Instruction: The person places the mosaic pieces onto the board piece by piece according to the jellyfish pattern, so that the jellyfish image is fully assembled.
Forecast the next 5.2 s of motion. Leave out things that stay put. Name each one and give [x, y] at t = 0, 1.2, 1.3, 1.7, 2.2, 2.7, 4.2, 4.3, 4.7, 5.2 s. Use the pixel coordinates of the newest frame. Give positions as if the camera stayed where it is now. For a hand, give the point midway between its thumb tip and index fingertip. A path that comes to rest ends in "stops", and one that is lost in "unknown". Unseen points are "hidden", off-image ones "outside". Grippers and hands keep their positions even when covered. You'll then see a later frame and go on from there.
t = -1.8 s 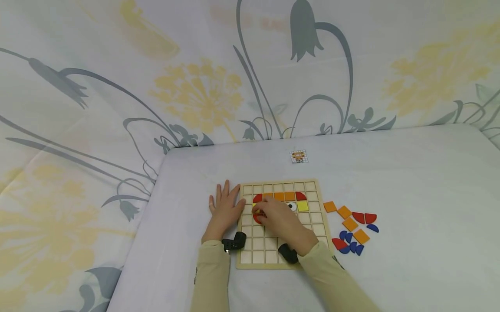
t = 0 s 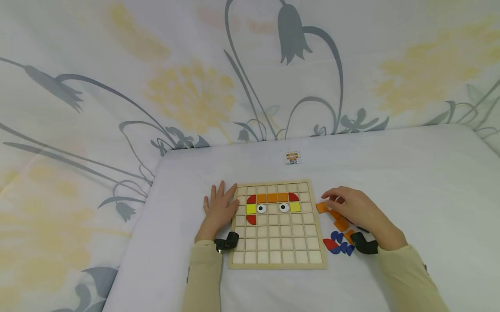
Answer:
orange square tile: [322, 207] [321, 207] [320, 206] [317, 205] [293, 205] [266, 219] [262, 219] stops
right hand: [325, 201] [319, 208] [319, 207] [315, 203] [291, 201] [268, 214] [269, 207] [272, 205] [281, 205] [296, 205]

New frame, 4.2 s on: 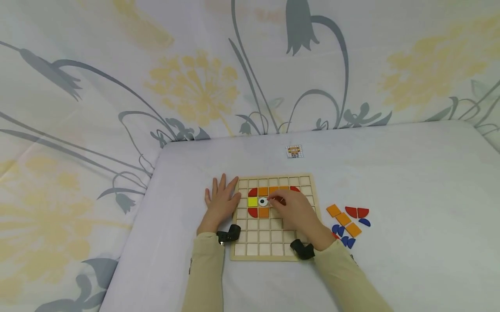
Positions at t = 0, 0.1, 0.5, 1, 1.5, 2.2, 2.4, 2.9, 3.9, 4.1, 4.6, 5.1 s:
orange square tile: [334, 211] [334, 211] [334, 211] hidden hidden [333, 212] [331, 210] [328, 211] [274, 213] stops
right hand: [271, 201] [274, 199] [283, 199] [298, 199] [323, 202] [331, 211] [330, 211] [326, 209] [277, 210] [277, 211] [280, 209] [303, 213]

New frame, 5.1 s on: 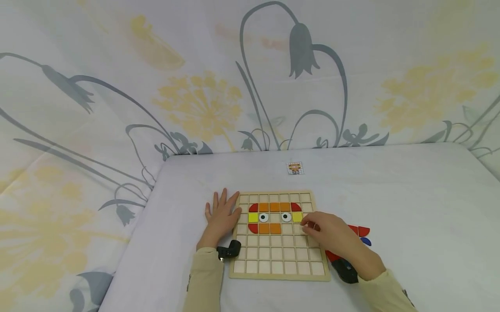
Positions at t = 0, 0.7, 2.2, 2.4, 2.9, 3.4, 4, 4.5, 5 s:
orange square tile: [344, 239] [344, 239] [315, 226] [302, 226] [288, 227] stops
right hand: [303, 228] [337, 232] [313, 226] [301, 224] [291, 225] [290, 225] [318, 217] [349, 218] [361, 230]

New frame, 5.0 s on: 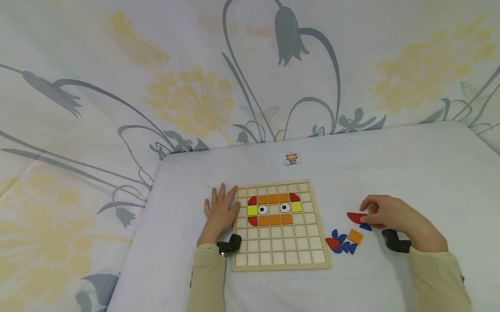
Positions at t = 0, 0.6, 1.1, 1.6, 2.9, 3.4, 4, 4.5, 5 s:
red quarter-circle tile: [364, 217] [355, 211] [351, 208] [320, 208] [297, 217] stops
right hand: [360, 217] [354, 213] [350, 210] [321, 207] [299, 213] [305, 209] [331, 210] [354, 229] [356, 236]

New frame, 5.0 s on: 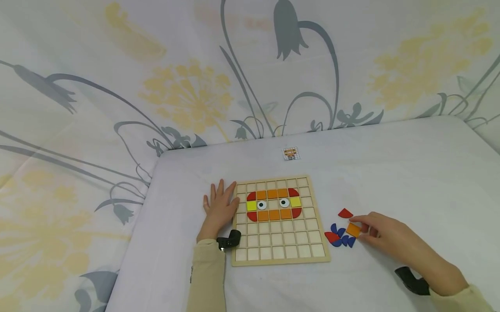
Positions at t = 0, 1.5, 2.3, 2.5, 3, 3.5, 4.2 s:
orange square tile: [353, 230] [287, 222] [276, 226] stops
right hand: [354, 230] [286, 219] [277, 223] [277, 223] [286, 215] [313, 203] [341, 210]

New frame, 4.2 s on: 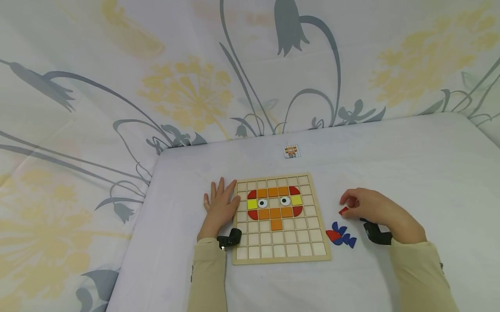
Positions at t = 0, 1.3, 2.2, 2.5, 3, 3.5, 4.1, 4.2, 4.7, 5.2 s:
red quarter-circle tile: [344, 211] [320, 195] [287, 223] stops
red quarter-circle tile: [333, 235] [333, 235] [333, 235] [333, 235] [333, 235] [333, 235] [332, 234] [332, 234] [331, 231] [314, 223]
right hand: [342, 209] [319, 197] [288, 221] [287, 220] [299, 211] [322, 224] [332, 238] [332, 237] [329, 232] [312, 227]

